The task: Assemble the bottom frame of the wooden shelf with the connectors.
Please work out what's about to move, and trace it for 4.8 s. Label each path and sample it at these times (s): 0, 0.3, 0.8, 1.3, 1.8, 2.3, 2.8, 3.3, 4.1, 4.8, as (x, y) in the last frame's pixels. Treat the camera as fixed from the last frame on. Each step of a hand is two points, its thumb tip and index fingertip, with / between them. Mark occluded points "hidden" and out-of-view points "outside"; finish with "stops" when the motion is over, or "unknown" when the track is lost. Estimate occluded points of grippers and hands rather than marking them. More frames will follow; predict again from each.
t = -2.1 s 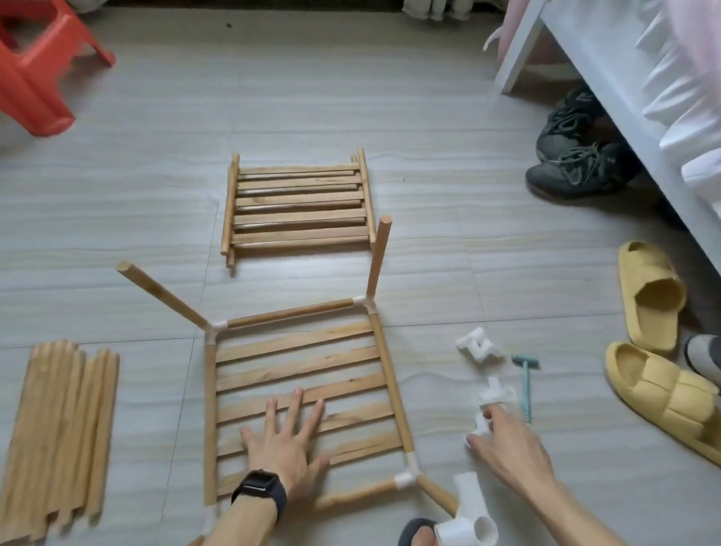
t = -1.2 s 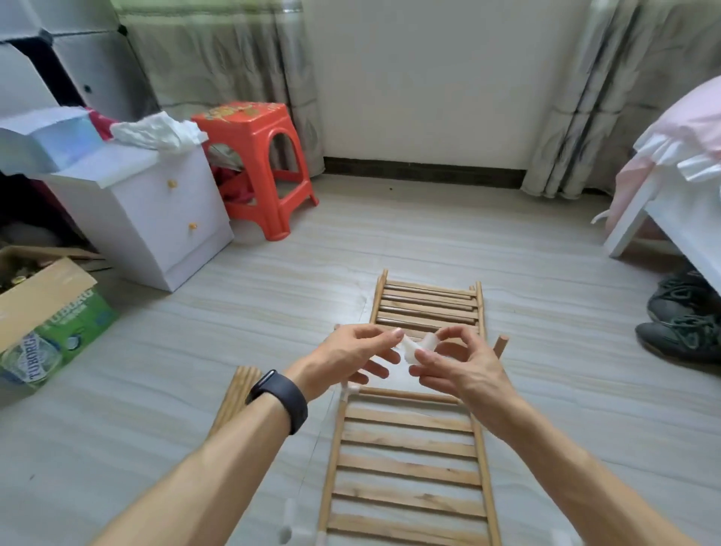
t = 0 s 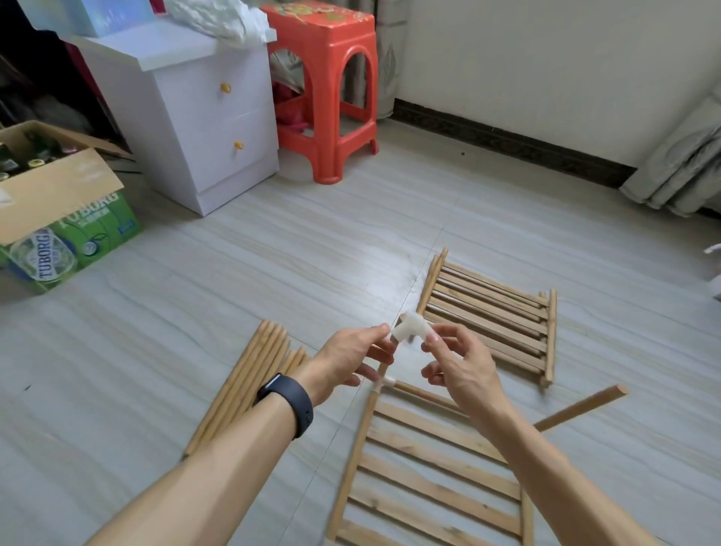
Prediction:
white plastic corner connector: (411, 326) (409, 322) (407, 318) (406, 322) (404, 323) (411, 318) (418, 313) stops
white plastic corner connector: hidden hidden hidden hidden hidden hidden outside outside outside (682, 453)
left hand: (386, 323)/(393, 351) (385, 288)/(388, 290) (409, 299)/(409, 302) (406, 304)/(404, 304) (406, 312)/(403, 312) (472, 340)/(473, 302) outside/(496, 545) outside/(457, 536) outside (651, 441)/(634, 457)
right hand: (429, 332)/(427, 332) (427, 315)/(423, 320) (422, 305)/(419, 315) (420, 308)/(419, 319) (420, 314)/(420, 325) (653, 447)/(643, 450) outside outside outside (690, 452)/(672, 455)

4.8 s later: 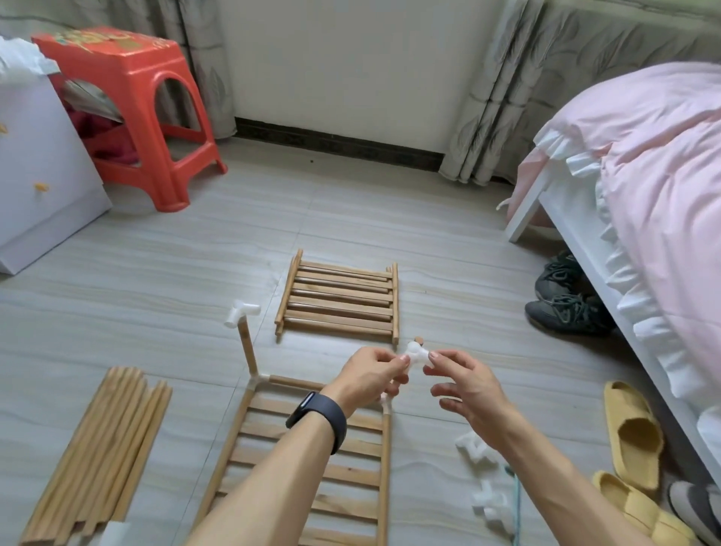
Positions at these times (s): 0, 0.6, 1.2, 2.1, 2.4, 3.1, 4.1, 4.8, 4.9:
white plastic corner connector: (416, 353) (424, 338) (418, 340) (409, 339) (409, 340) (416, 312) stops
left hand: (407, 353)/(407, 369) (413, 322)/(413, 321) (408, 321)/(408, 323) (401, 323)/(402, 325) (398, 322)/(400, 324) (155, 511)/(167, 512) (195, 450)/(221, 451) (101, 519)/(79, 512) (89, 522)/(62, 515)
right hand: (428, 351)/(425, 358) (433, 341)/(428, 352) (421, 332)/(418, 334) (412, 331)/(407, 334) (421, 333)/(413, 345) outside (432, 494)/(430, 533) (264, 475)/(265, 440) (258, 488)/(257, 450)

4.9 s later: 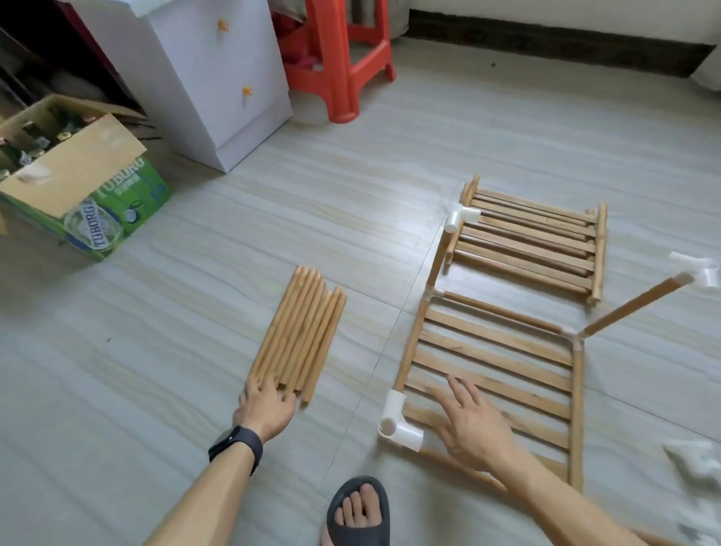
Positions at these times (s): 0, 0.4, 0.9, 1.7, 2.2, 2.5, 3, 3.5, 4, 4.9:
round wooden rod: (276, 323) (279, 313) (290, 303) outside outside outside outside (573, 523) (558, 501) (562, 500)
left hand: (294, 389)/(273, 376) (261, 366)/(246, 357) (266, 354)/(261, 352) (420, 405)/(409, 407) (414, 398)/(405, 415) (411, 398)/(406, 414) (414, 394)/(412, 410) (418, 401)/(412, 409) (482, 482)/(431, 449) (475, 471)/(419, 439)
right hand: (435, 415)/(432, 378) (428, 429)/(428, 394) (430, 425)/(437, 391) outside outside outside outside (626, 528)/(580, 524) outside outside

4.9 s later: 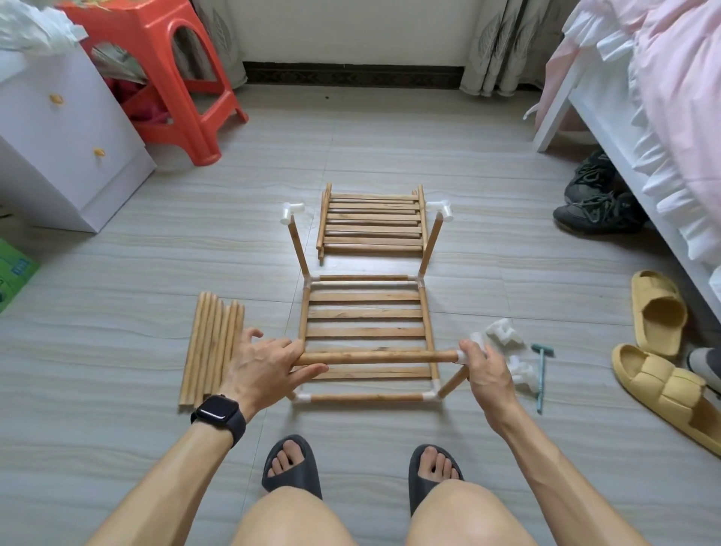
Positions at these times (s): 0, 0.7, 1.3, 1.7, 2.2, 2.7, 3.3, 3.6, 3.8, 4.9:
wooden shelf frame with slatted base: (366, 333) (366, 333) (364, 332) (349, 342) (367, 334) (373, 330) (366, 341) (369, 341) (387, 331) (379, 333)
white plastic corner connector: (291, 211) (291, 211) (291, 211) (291, 211) (291, 211) (290, 345) (379, 393) (403, 389) (481, 355) (480, 336)
white plastic corner connector: (442, 208) (442, 208) (442, 208) (442, 208) (442, 208) (442, 208) (241, 277) (245, 285) (284, 331) (313, 356)
round wooden rod: (377, 357) (366, 355) (370, 353) (415, 345) (458, 266) (458, 256) (418, 221) (416, 217) (404, 205) (379, 204)
left hand: (323, 360)/(292, 363) (289, 309)/(281, 298) (270, 312)/(281, 315) (324, 358)/(342, 377) (272, 345)/(259, 331) (284, 338)/(285, 330) (254, 305)/(240, 289) (245, 285)/(228, 279) (286, 302)/(284, 326) (301, 328)/(319, 344)
right hand: (464, 338)/(465, 362) (485, 316)/(464, 335) (443, 323)/(445, 321) (400, 330)/(450, 327) (458, 286)/(459, 282) (475, 325)/(490, 318) (390, 375)/(387, 389) (405, 381)/(398, 391) (472, 351)/(471, 376) (470, 325)/(471, 349)

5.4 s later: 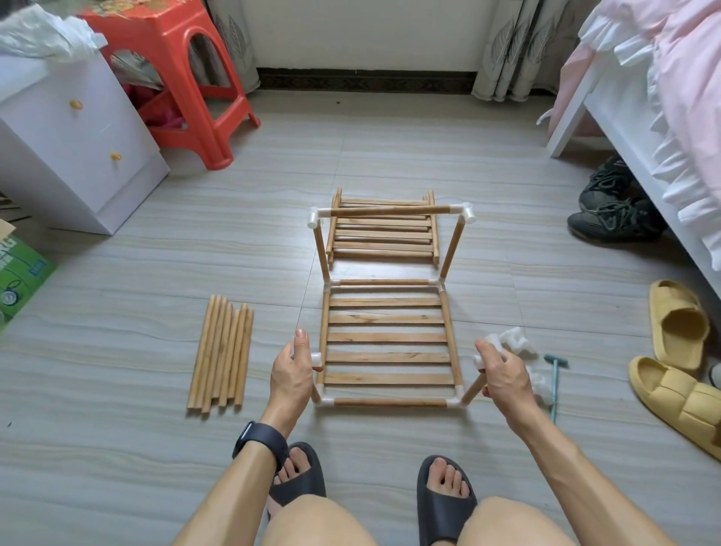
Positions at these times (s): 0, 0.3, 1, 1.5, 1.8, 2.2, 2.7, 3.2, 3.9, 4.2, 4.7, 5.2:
white plastic corner connector: (313, 359) (313, 358) (294, 358) (294, 358) (294, 358) (294, 358) (294, 358) (302, 358) (298, 366) (306, 366) hidden hidden
round wooden rod: (202, 351) (202, 351) (202, 351) (199, 341) (201, 337) (197, 334) (345, 286) (436, 372) (408, 374) (410, 366) (419, 366) (409, 361)
left hand: (301, 327)/(307, 338) (302, 326)/(311, 341) (242, 393)/(216, 387) (206, 396)/(186, 398) (200, 392)/(184, 390) (197, 378)/(186, 384) (271, 322)/(273, 303) (293, 333)/(300, 344) (286, 341)/(299, 359) (295, 340)/(299, 357) (348, 360)/(336, 363) (343, 360)/(324, 371)
right hand: (480, 337)/(479, 365) (483, 335)/(477, 363) (369, 394)/(367, 362) (346, 417)/(346, 381) (342, 416)/(343, 383) (344, 413)/(344, 384) (369, 308)/(365, 310) (449, 357)/(434, 372) (422, 365)/(406, 377) (409, 356)/(394, 372) (422, 356)/(404, 372) (481, 331)/(477, 350)

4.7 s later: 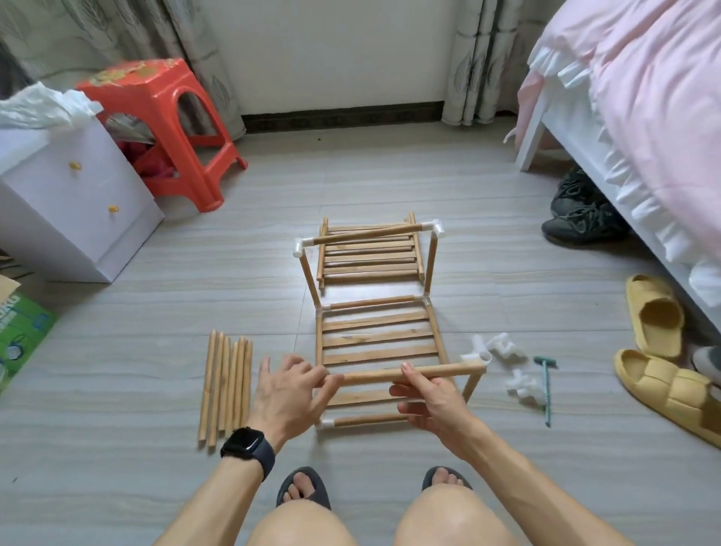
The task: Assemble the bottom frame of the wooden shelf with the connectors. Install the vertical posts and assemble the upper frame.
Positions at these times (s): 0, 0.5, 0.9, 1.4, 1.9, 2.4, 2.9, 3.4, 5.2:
round wooden rod: (403, 374) (395, 371) (396, 364) (395, 366) (399, 369) (395, 365) (386, 370) (376, 367) hidden
left hand: (337, 375)/(329, 381) (333, 376)/(318, 389) (334, 377)/(320, 387) (333, 379)/(315, 390) (344, 379)/(323, 388) (338, 352)/(324, 334) (297, 364)/(302, 359) (286, 363)/(292, 358) (383, 367)/(367, 331)
right hand: (404, 364)/(391, 382) (459, 336)/(458, 355) (474, 341)/(465, 357) (476, 341)/(469, 352) (474, 340)/(463, 353) (461, 338)/(460, 359) (452, 347)/(462, 362) (447, 351)/(454, 362) (411, 272)/(420, 282)

